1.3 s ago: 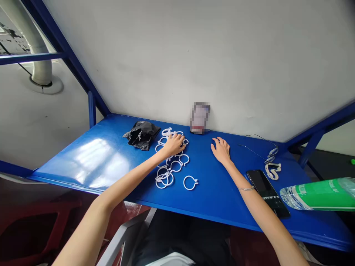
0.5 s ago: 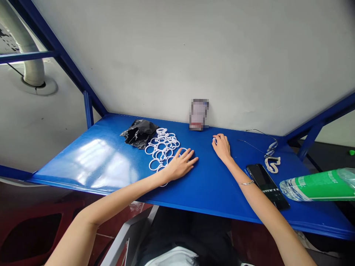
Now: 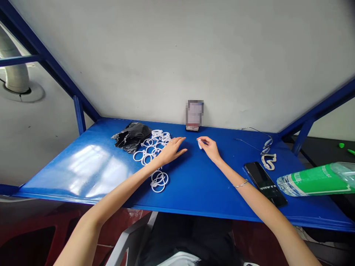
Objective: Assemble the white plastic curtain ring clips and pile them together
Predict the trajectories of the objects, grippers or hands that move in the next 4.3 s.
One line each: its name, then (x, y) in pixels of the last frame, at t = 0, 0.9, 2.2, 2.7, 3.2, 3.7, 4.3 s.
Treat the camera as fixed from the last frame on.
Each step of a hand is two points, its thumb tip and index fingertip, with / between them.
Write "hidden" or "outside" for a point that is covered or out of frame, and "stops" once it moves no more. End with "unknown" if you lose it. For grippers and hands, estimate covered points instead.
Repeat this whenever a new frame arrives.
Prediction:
white plastic curtain ring: hidden (189, 145) (189, 147) (209, 137) (214, 139) stops
white plastic curtain ring: hidden hidden hidden hidden hidden (174, 133) (187, 147)
left hand: (186, 149)/(187, 138) (193, 147)/(192, 146) (193, 146)/(193, 150) (184, 143)/(185, 139) (160, 132)/(160, 135) (176, 136)/(177, 137) (191, 151)/(190, 148)
right hand: (200, 139)/(197, 139) (196, 144)/(194, 145) (197, 143)/(195, 150) (215, 136)/(214, 141) (220, 136)/(220, 139) (209, 140)/(206, 140) (193, 150)/(190, 151)

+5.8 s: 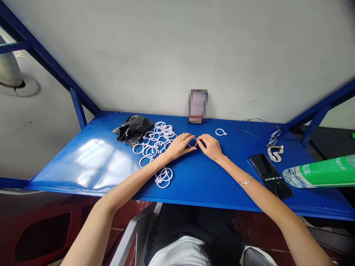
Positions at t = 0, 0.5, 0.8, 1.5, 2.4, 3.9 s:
white plastic curtain ring: (192, 142) (218, 129) (219, 132) stops
left hand: (197, 148)/(196, 138) (158, 128)/(165, 124) (157, 128)/(163, 126) (171, 127)/(172, 129) (194, 146)/(192, 147) (195, 149)/(192, 140)
right hand: (198, 140)/(197, 142) (225, 127)/(222, 128) (225, 128)/(223, 130) (223, 128)/(221, 130) (194, 145)/(193, 144) (197, 142)/(197, 145)

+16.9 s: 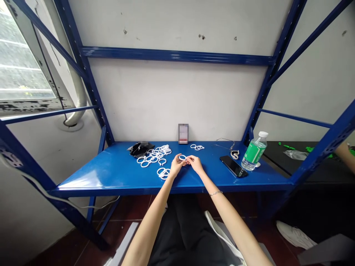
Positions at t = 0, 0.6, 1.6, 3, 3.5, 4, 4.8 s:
small bunch of white curtain rings: (163, 173) (163, 173) (163, 173) (163, 173) (167, 167) (177, 164) (180, 164)
right hand: (186, 157)/(185, 159) (187, 158)/(187, 158) (186, 160)/(187, 160) (170, 171)/(166, 170) (174, 163)/(173, 164) (181, 158)/(181, 160) (185, 157)/(183, 160)

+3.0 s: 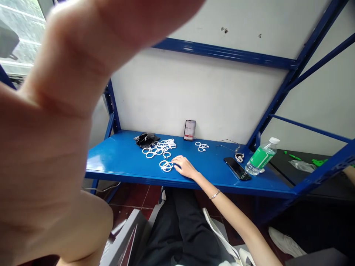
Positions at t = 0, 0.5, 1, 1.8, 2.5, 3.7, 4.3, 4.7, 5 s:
small bunch of white curtain rings: (166, 166) (171, 161) (181, 159) (184, 159) (188, 154) (185, 156) stops
right hand: (174, 165)/(170, 164) (179, 158)/(177, 159) (186, 154)/(185, 156) (190, 154)/(188, 156) (192, 153)/(192, 150) (188, 155)/(186, 153) (188, 155)/(186, 153) (188, 156)/(187, 155) (190, 155)/(189, 155)

